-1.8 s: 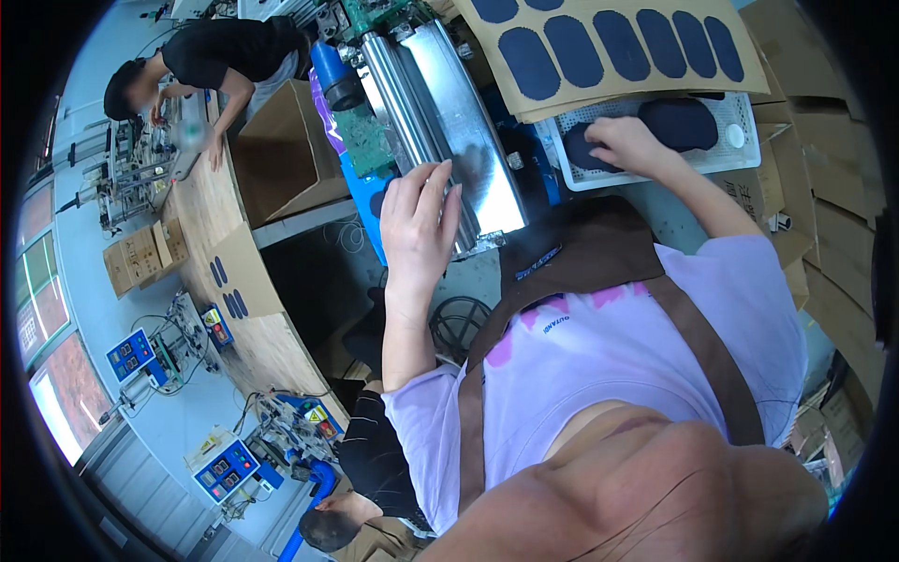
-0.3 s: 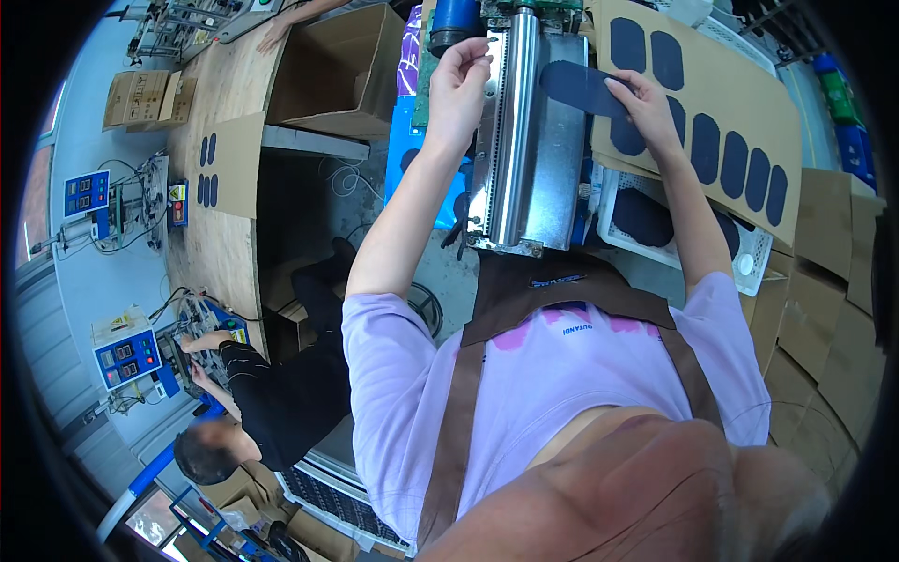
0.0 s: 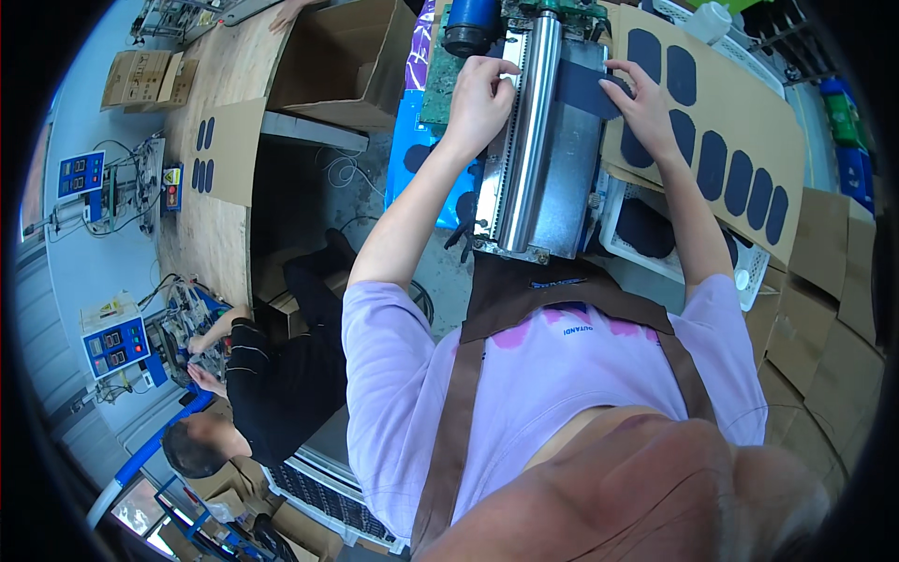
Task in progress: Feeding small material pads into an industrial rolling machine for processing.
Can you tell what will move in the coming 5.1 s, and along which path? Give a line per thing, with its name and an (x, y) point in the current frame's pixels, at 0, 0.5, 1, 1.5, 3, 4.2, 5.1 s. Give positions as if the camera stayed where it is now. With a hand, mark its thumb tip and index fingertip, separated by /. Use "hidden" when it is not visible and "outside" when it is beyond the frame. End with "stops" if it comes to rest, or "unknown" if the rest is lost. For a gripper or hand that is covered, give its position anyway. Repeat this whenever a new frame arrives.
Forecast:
dark navy oval pad: (587, 89) (569, 88) (508, 64) (495, 55) (716, 80) stops
dark navy oval pad: hidden hidden hidden hidden (652, 207) (598, 102) (541, 96)
left hand: (507, 83)/(515, 74) (513, 74)/(515, 75) (497, 59)/(493, 66) (547, 58)/(540, 57) (556, 152)/(573, 133) (539, 88)/(535, 61) (497, 85)/(501, 82)
right hand: (606, 81)/(607, 67) (574, 81)/(575, 72) (595, 90)/(585, 77) (610, 107)/(587, 98) (651, 215)/(653, 212) (635, 112)/(624, 104) (569, 89)/(569, 83)

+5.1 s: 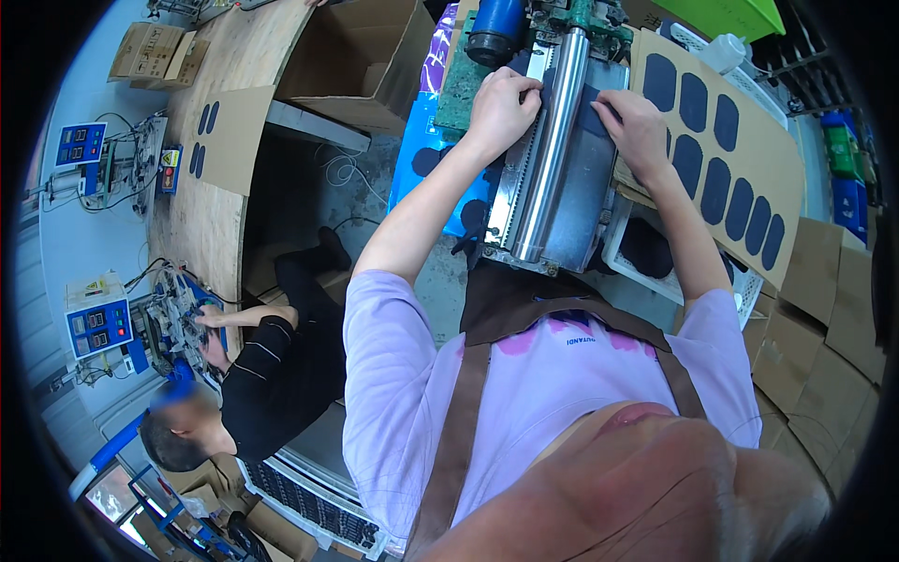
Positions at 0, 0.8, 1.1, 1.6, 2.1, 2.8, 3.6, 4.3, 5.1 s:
dark navy oval pad: (582, 107) (522, 49) (533, 30) (680, 102) (769, 133) (756, 136) stops
dark navy oval pad: (646, 247) (646, 247) (646, 247) (646, 247) (646, 247) (646, 247) (683, 248) (653, 170) (617, 104)
left hand: (532, 92)/(535, 89) (527, 51)/(520, 56) (534, 29)/(529, 31) (683, 151)/(707, 150) (642, 137)/(668, 130) (615, 132)/(639, 121) (657, 182)/(657, 164) (665, 150)/(665, 157) (540, 86)/(550, 83)
right hand: (602, 103)/(603, 98) (639, 101)/(637, 101) (644, 120)/(638, 117) (728, 100)/(704, 84) (790, 125)/(775, 117) (694, 221)/(694, 217) (701, 241)/(703, 240) (680, 186)/(666, 163) (640, 111)/(640, 103)

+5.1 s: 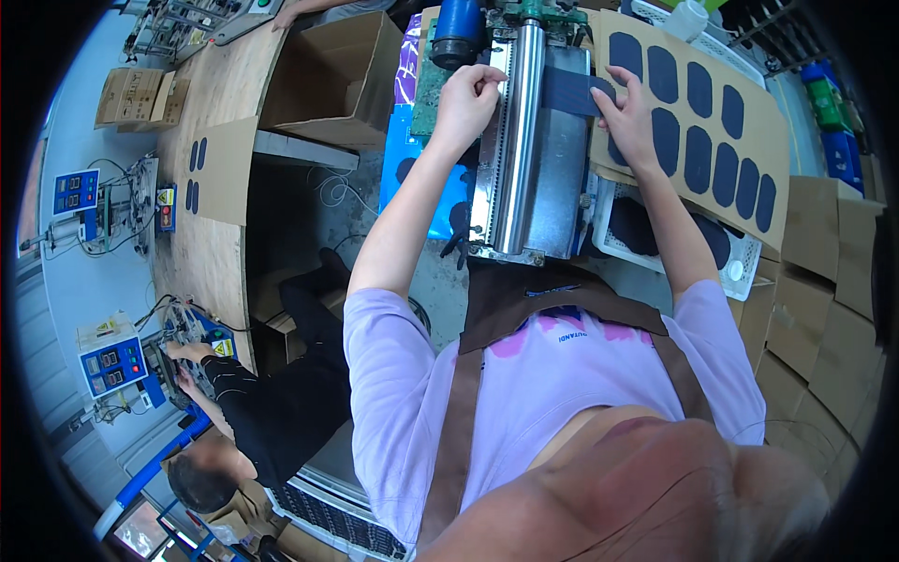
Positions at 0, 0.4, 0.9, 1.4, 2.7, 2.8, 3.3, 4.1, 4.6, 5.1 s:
dark navy oval pad: (573, 91) (545, 89) (506, 71) (497, 37) (768, 117) (760, 120) stops
dark navy oval pad: (632, 225) (632, 225) (632, 225) (632, 225) (632, 225) (632, 225) (627, 204) (617, 167) (609, 111) (577, 90)
left hand: (491, 87)/(501, 82) (495, 81)/(494, 85) (492, 58)/(485, 67) (503, 39)/(497, 44) (559, 143)/(579, 126) (551, 145)/(571, 125) (551, 138)/(566, 119) (650, 184)/(626, 169) (588, 91)/(586, 72) (496, 75)/(502, 68)
right hand: (598, 94)/(598, 86) (569, 96)/(567, 88) (581, 85)/(576, 83) (606, 94)/(594, 87) (790, 110)/(777, 99) (781, 98)/(778, 99) (660, 204)/(662, 198) (658, 181)/(662, 170) (652, 126)/(637, 117) (609, 84)/(599, 79)

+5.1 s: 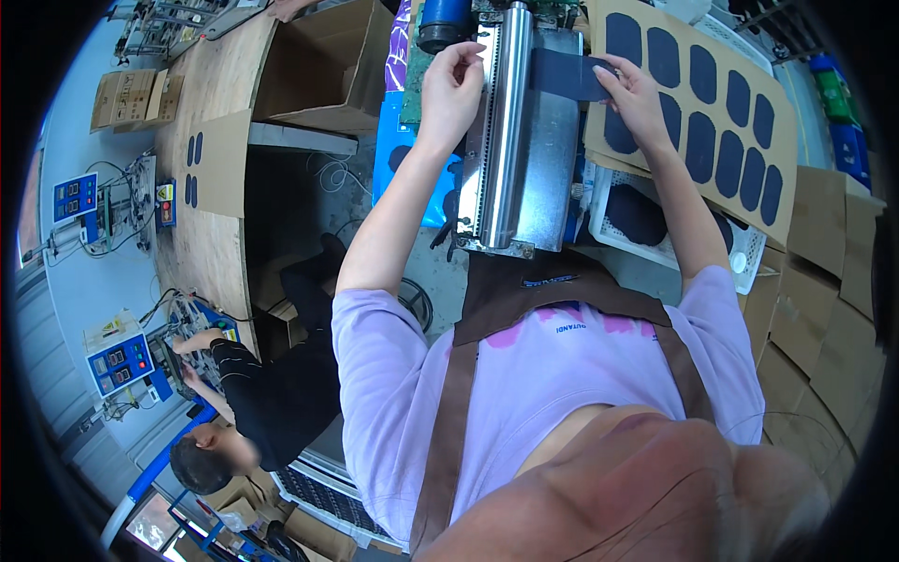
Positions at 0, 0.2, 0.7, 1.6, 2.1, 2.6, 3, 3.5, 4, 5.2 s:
dark navy oval pad: (704, 73) (704, 73) (704, 73) (704, 73) (704, 73) (704, 73) (704, 73) (704, 73) (704, 73) (731, 83)
dark navy oval pad: (737, 97) (737, 97) (737, 97) (737, 97) (737, 97) (737, 97) (737, 97) (737, 97) (737, 97) (758, 120)
dark navy oval pad: (763, 121) (763, 121) (763, 121) (763, 121) (763, 121) (763, 121) (763, 121) (763, 121) (763, 121) (782, 143)
dark navy oval pad: (570, 74) (560, 72) (534, 66) (499, 41) (662, 100) (805, 135) (803, 138) (781, 122) (781, 122) (804, 163)
cardboard sheet with rows of pads: (700, 110) (700, 110) (700, 110) (700, 110) (700, 110) (700, 110) (700, 110) (700, 110) (689, 96) (728, 113)
left hand: (478, 64)/(485, 56) (483, 68)/(489, 64) (491, 58)/(487, 59) (489, 50)/(482, 53) (661, 161)/(685, 153) (624, 146)/(641, 142) (602, 150)/(618, 139) (645, 215)/(650, 170) (644, 108)/(631, 107) (662, 87)/(636, 80)
right hand: (601, 70)/(591, 64) (585, 68)/(580, 62) (591, 57)/(582, 48) (579, 97)/(554, 79) (699, 95)/(671, 73) (810, 134)/(798, 113) (810, 144)/(798, 132) (811, 228)/(803, 224) (795, 246)/(791, 241) (805, 217)/(800, 210)

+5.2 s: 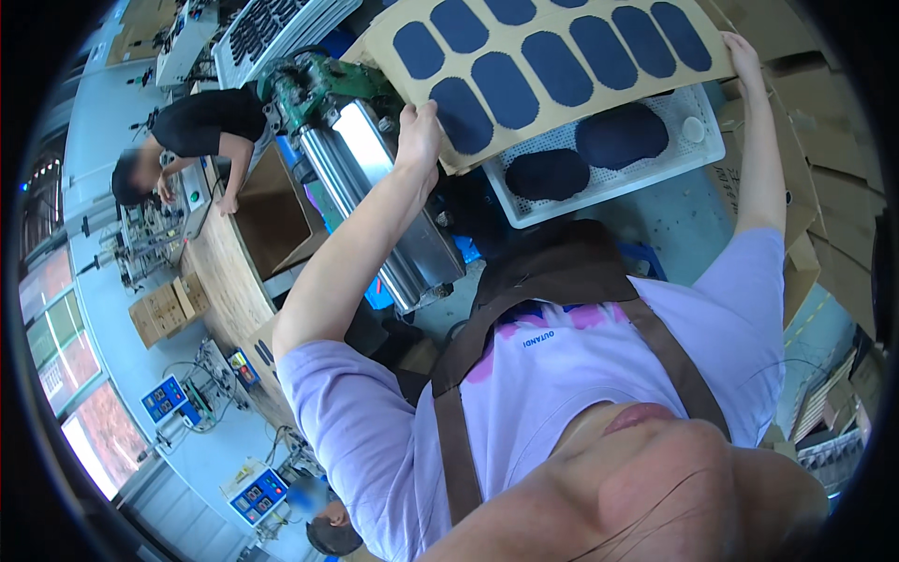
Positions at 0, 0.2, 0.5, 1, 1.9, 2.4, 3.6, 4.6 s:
dark navy oval pad: (508, 7) (521, 16) (549, 11) (382, 3) (244, 270) (250, 282) (231, 283) (231, 283)
dark navy oval pad: (572, 1) (578, 3) outside outside (244, 250) (256, 269) (236, 277) (236, 277)
dark navy oval pad: outside outside outside outside (245, 234) (263, 258) (242, 272) (242, 272)
dark navy oval pad: outside outside (699, 3) outside (245, 229) (269, 252) (250, 267) (250, 267)
cardboard sheet with rows of pads: (541, 31) (552, 37) (578, 52) (460, 48) (259, 272) (262, 289) (242, 294) (242, 294)
left hand: (431, 108)/(427, 111) (434, 116)/(434, 117) (437, 139)/(454, 136) (284, 269)/(301, 245) (274, 372)/(267, 355) (293, 358)/(294, 350) (328, 471)/(320, 481) (378, 357)/(372, 340)
right hand: (724, 38)/(717, 36) (731, 46)/(719, 41) (768, 80)/(757, 68) (787, 116)/(780, 72) (295, 216)/(289, 206) (291, 300)/(287, 294) (329, 384)/(328, 383) (544, 186)/(545, 180)

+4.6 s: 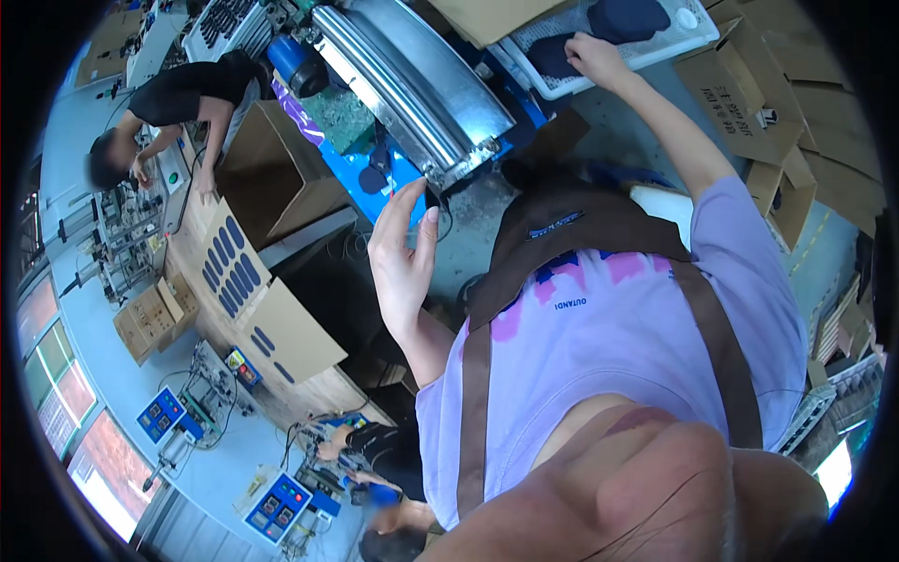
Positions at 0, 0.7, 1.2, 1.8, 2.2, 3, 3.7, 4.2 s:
dark navy oval pad: (556, 55) (459, 68) (424, 11) (408, 26) hidden hidden outside outside
left hand: (433, 215)/(423, 189) (417, 72)/(417, 62) (329, 41)/(336, 29) (335, 80)/(337, 73) (335, 71)/(338, 72) (312, 72)/(318, 76) (460, 49)/(464, 31) (419, 87)/(416, 68)
right hand: (574, 57)/(574, 52) (437, 56)/(424, 47) outside (398, 7)/(399, 1) (379, 23)/(375, 16) (425, 29)/(416, 27) outside outside

